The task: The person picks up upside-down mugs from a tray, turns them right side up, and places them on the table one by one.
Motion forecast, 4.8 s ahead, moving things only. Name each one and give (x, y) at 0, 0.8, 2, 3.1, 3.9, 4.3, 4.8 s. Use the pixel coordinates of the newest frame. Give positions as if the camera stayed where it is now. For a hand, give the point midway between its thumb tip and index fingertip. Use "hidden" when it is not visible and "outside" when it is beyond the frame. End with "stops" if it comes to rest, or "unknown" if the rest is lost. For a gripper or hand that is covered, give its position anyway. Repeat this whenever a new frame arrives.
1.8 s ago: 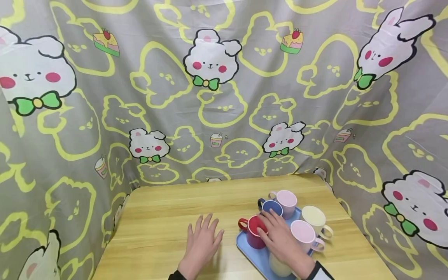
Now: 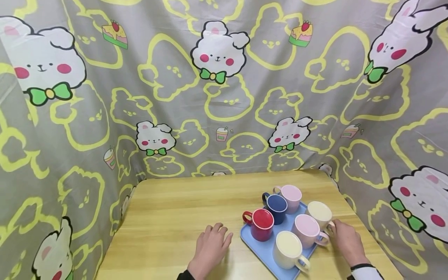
cream mug: (318, 215) (322, 194) (273, 203) (259, 202) (238, 204) (205, 200) (173, 207)
left hand: (234, 234) (240, 229) (254, 223) (271, 223) (249, 223) (216, 215) (181, 219)
right hand: (338, 227) (343, 207) (280, 226) (268, 226) (273, 228) (283, 222) (291, 219)

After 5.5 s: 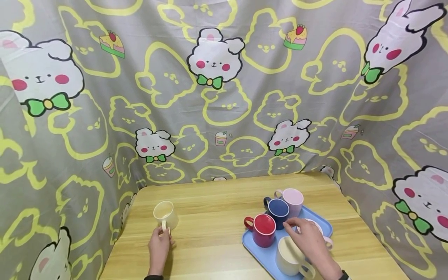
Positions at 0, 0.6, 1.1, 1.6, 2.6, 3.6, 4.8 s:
pink mug: (293, 201) (293, 201) (293, 201) (293, 201) (293, 201) (291, 200) (296, 183)
left hand: (169, 230) (216, 198) (264, 186) (280, 188) (285, 194) (282, 198) (284, 187)
right hand: (290, 225) (295, 227) (300, 229) (299, 230) (302, 229) (301, 233) (297, 233)

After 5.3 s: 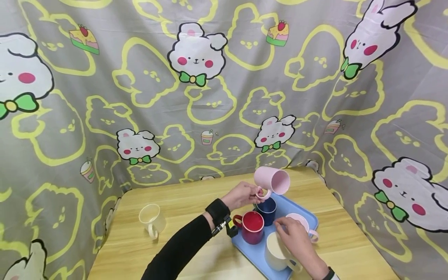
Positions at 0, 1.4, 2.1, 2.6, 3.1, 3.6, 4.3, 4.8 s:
pink mug: (272, 180) (243, 198) (235, 202) (217, 203) (189, 210) (178, 211) (176, 216) (176, 216)
left hand: (268, 193) (249, 217) (236, 225) (206, 252) (191, 272) (185, 270) (185, 269) (191, 267)
right hand: (279, 226) (248, 217) (238, 222) (219, 221) (192, 226) (183, 226) (177, 231) (190, 236)

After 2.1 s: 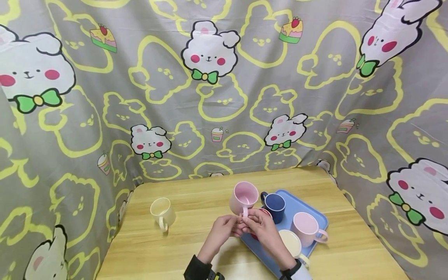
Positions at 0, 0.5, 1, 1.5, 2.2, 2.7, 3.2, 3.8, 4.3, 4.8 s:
pink mug: (244, 198) (227, 199) (199, 205) (188, 206) (186, 210) stops
pink mug: (305, 229) (305, 229) (305, 229) (305, 229) (305, 229) (305, 229) (305, 229) (305, 229) (304, 228) (310, 199)
left hand: (245, 221) (215, 247) (200, 265) (194, 263) (194, 262) (200, 261) (202, 255) (208, 253) (213, 252) (226, 245)
right hand: (247, 218) (228, 217) (201, 221) (193, 221) (186, 225) (200, 230) (303, 215) (325, 233) (324, 240) (330, 217)

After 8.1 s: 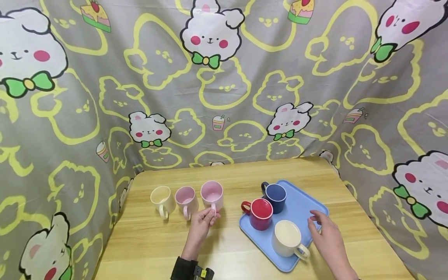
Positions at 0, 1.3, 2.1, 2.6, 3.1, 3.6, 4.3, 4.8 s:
dark blue mug: (275, 198) (275, 198) (275, 198) (275, 198) (275, 198) (275, 198) (281, 201) (284, 181)
left hand: (222, 212) (213, 213) (209, 211) (248, 185) (273, 184) (271, 191) (274, 193) (275, 183)

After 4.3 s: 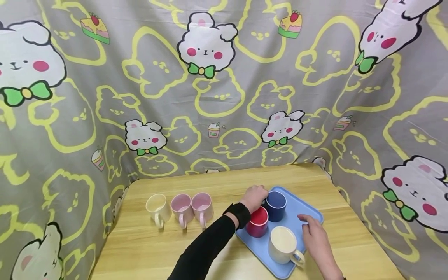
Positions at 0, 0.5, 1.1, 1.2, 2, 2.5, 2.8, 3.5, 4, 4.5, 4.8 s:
dark blue mug: (275, 205) (278, 185) (265, 177) (262, 179) (258, 190) (253, 194) (248, 197) (224, 226) (209, 242) (205, 237) (205, 236)
left hand: (269, 199) (270, 188) (272, 195) (272, 198) (274, 208) (270, 212) (256, 214) (198, 210) (195, 211) (200, 214) (200, 215)
right hand: (308, 220) (307, 218) (292, 205) (290, 203) (278, 203) (270, 210) (264, 214) (238, 245) (220, 260) (210, 260) (209, 258)

